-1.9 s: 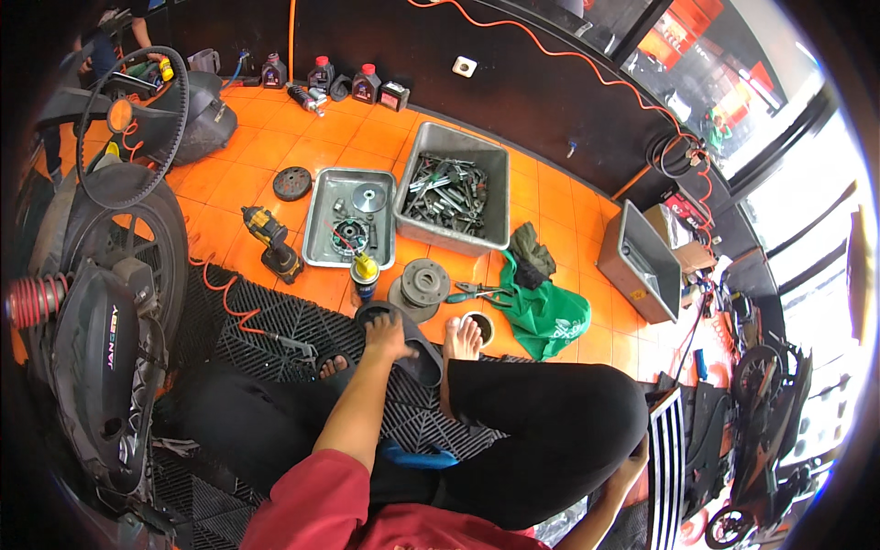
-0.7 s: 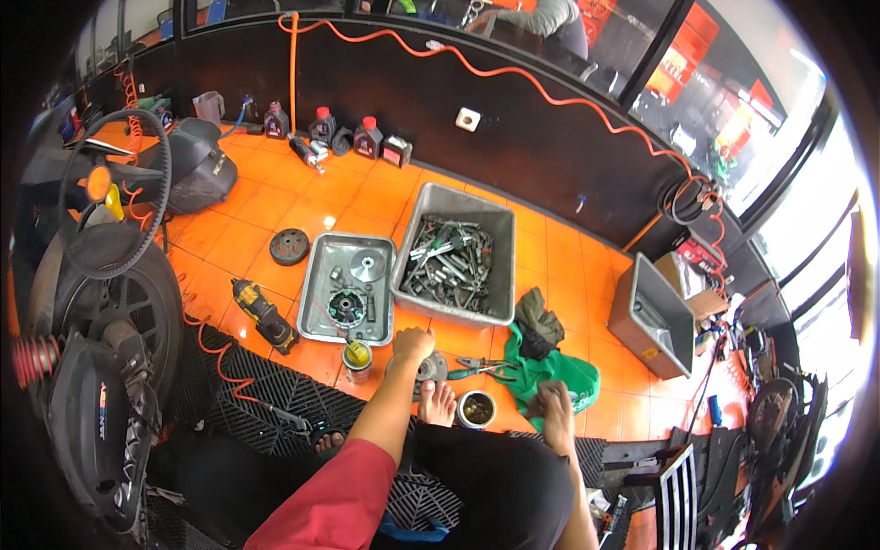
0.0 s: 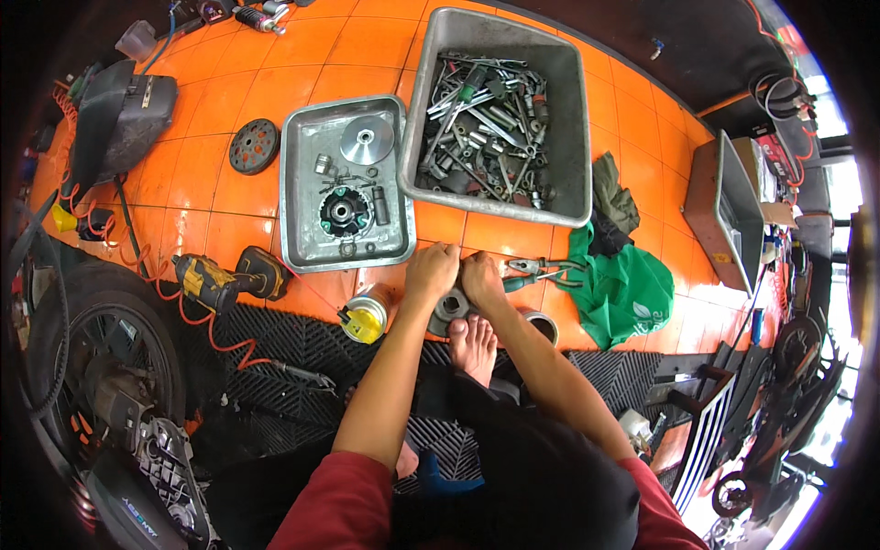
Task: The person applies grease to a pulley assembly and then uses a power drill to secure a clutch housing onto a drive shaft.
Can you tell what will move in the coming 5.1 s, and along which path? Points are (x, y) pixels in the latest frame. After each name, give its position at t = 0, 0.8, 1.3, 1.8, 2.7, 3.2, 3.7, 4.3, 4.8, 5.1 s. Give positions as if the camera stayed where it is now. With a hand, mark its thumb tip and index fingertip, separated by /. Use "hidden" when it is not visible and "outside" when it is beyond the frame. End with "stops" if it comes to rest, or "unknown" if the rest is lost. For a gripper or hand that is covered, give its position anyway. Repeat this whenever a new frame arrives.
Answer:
left hand: (449, 248)/(443, 259) (454, 260)/(445, 268) (454, 258)/(447, 261) (458, 256)/(445, 266) stops
right hand: (461, 262)/(469, 259) (472, 268)/(473, 267) (475, 266)/(477, 267) (473, 261)/(478, 264) (465, 318)/(470, 291) (466, 309)/(469, 300) (458, 310)/(462, 306) (447, 327)/(459, 300) stops

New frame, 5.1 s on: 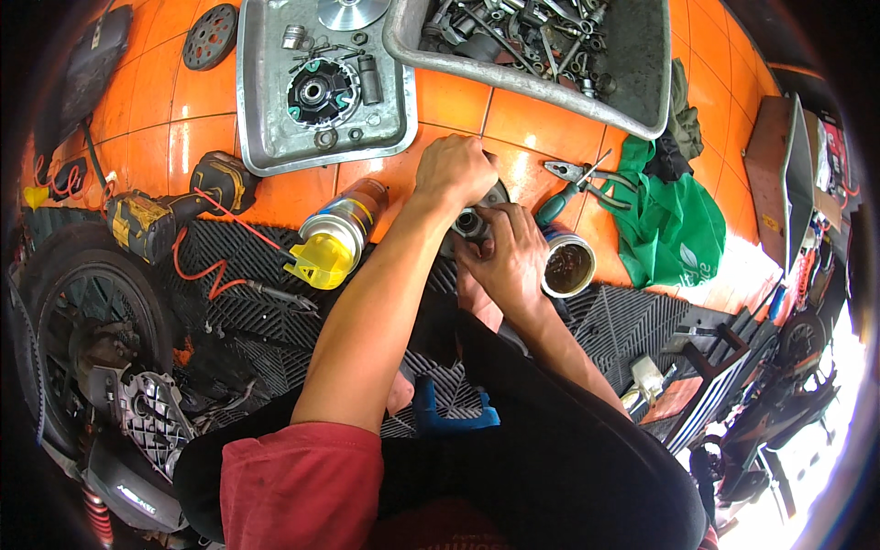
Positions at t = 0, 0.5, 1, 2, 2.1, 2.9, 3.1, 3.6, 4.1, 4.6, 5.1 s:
right hand: (464, 242)/(484, 210) (464, 238)/(491, 215) (458, 240)/(495, 214) (466, 249)/(496, 226) (462, 248)/(491, 226) (465, 248)/(488, 213) (463, 239)/(493, 216) (454, 247)/(490, 219) (456, 240)/(494, 214) (444, 242)/(491, 223) (453, 224)/(492, 211)

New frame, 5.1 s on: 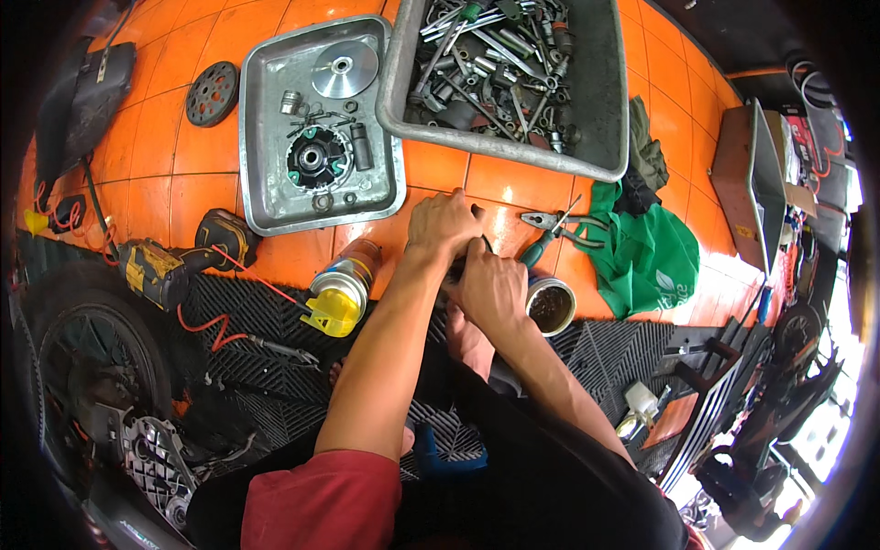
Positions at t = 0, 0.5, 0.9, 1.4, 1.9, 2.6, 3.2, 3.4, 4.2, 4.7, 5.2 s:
left hand: (480, 210)/(458, 205) (485, 212)/(462, 211) (546, 226)/(526, 208) unknown
right hand: (445, 279)/(479, 264) (445, 282)/(483, 267) (522, 325)/(539, 312) (647, 444)/(655, 429) (658, 498)/(664, 486) outside outside outside outside (792, 475)/(786, 468) unknown

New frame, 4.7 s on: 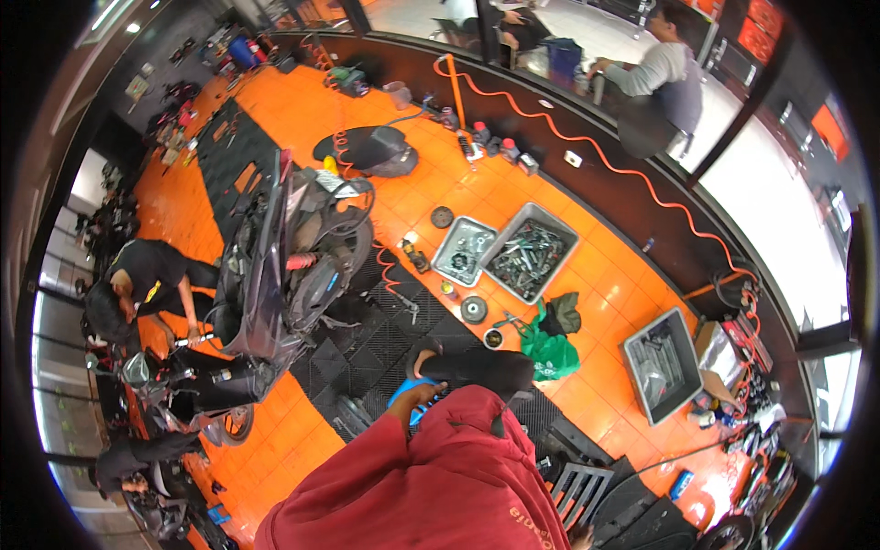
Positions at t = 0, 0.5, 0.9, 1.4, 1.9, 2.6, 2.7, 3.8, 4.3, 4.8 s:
left hand: (448, 384)/(440, 397) (526, 354)/(512, 356) (684, 362)/(676, 358) (706, 492)/(704, 484) (739, 467)/(736, 460) (753, 432)/(746, 427) (754, 432)/(748, 428) (790, 463)/(787, 459) (794, 483)/(793, 478) (795, 488)/(795, 481)
right hand: (599, 512)/(597, 511) (598, 508)/(597, 506) (529, 539)/(516, 535) (624, 487)/(619, 476) outside (689, 533)/(683, 532) (692, 534)/(686, 534) unknown

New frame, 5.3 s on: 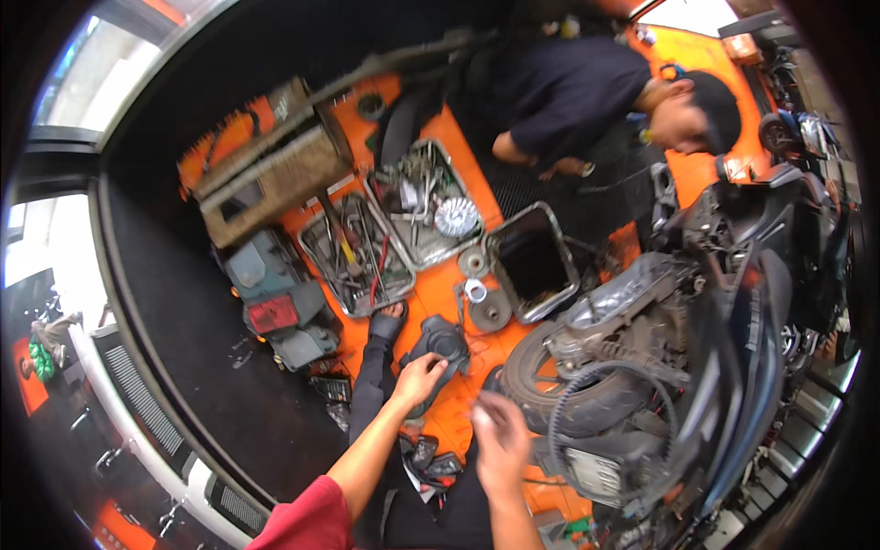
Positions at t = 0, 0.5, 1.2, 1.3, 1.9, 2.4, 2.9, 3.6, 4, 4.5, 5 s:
large chrome socket: hidden hidden (436, 291) (422, 319) (409, 335) (406, 329) (412, 335) stops
finned silver pulley face: (457, 217) (469, 210) (466, 214) (466, 214) (466, 214) (462, 214) (435, 231) (437, 230) (437, 231) (444, 225) (450, 247)
perforated steel clutch bell: hidden (465, 219) hidden hidden hidden (459, 220) (431, 233) (426, 232) (426, 232) (437, 226) (452, 229)
small plastic parts packet: (410, 197) (410, 197) (410, 197) (410, 197) (429, 170) (445, 171) stops
left hand: (443, 368)/(439, 364) (446, 346)/(451, 351) (394, 318)/(409, 321) (392, 313)/(417, 317) (408, 319)/(412, 321) (405, 313)/(410, 316) (411, 319)/(414, 321) stops
right hand: (478, 415)/(486, 399) (471, 233)/(496, 224) (432, 307)/(441, 289) (424, 337)/(423, 312) (443, 191)/(448, 174) (456, 230)/(480, 194) (438, 253)/(438, 216) (425, 254)/(436, 224) (428, 257)/(436, 222) (435, 246)/(455, 218) (469, 235)/(468, 231)

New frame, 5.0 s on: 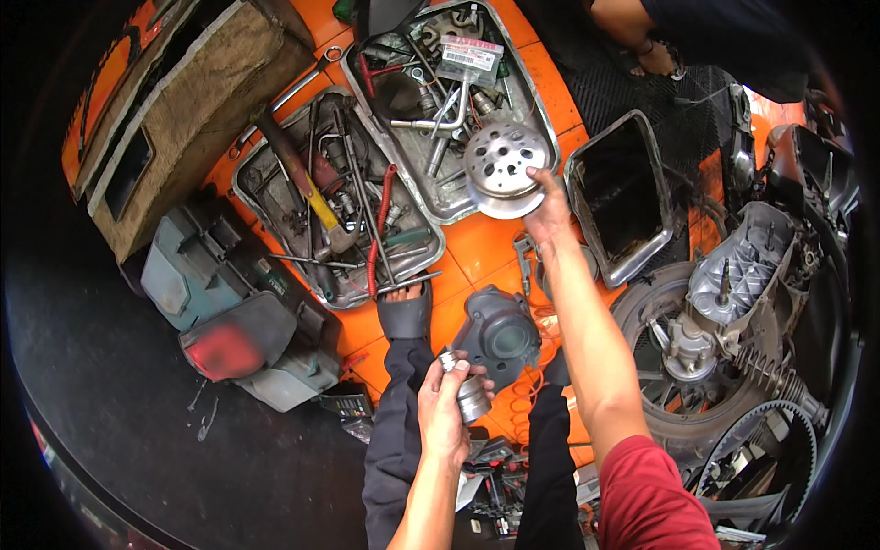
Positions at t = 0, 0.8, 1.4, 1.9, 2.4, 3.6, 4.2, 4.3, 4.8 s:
large chrome socket: (467, 389) (462, 379) (457, 374) (465, 372) (461, 376) (473, 482) (624, 531) (641, 534) (703, 537)
perforated steel clutch bell: (506, 161) (483, 171) (483, 171) (483, 171) (483, 171) (483, 171) (483, 171) hidden hidden
small plastic parts packet: (469, 58) (475, 55) (435, 101) (408, 138) (398, 140) hidden hidden hidden hidden
left hand: (464, 363)/(465, 356) (456, 351)/(459, 345) (449, 342)/(455, 337) (460, 340)/(463, 336) (453, 346)/(453, 338) (480, 456)/(494, 439) outside outside outside/(701, 529)
right hand: (529, 168)/(520, 159) (463, 93)/(495, 46) (444, 67)/(456, 24) (434, 155)/(420, 117) (414, 178)/(409, 142) (559, 540)/(566, 525) (593, 535)/(584, 530) (579, 538)/(570, 535) (599, 538)/(591, 535)

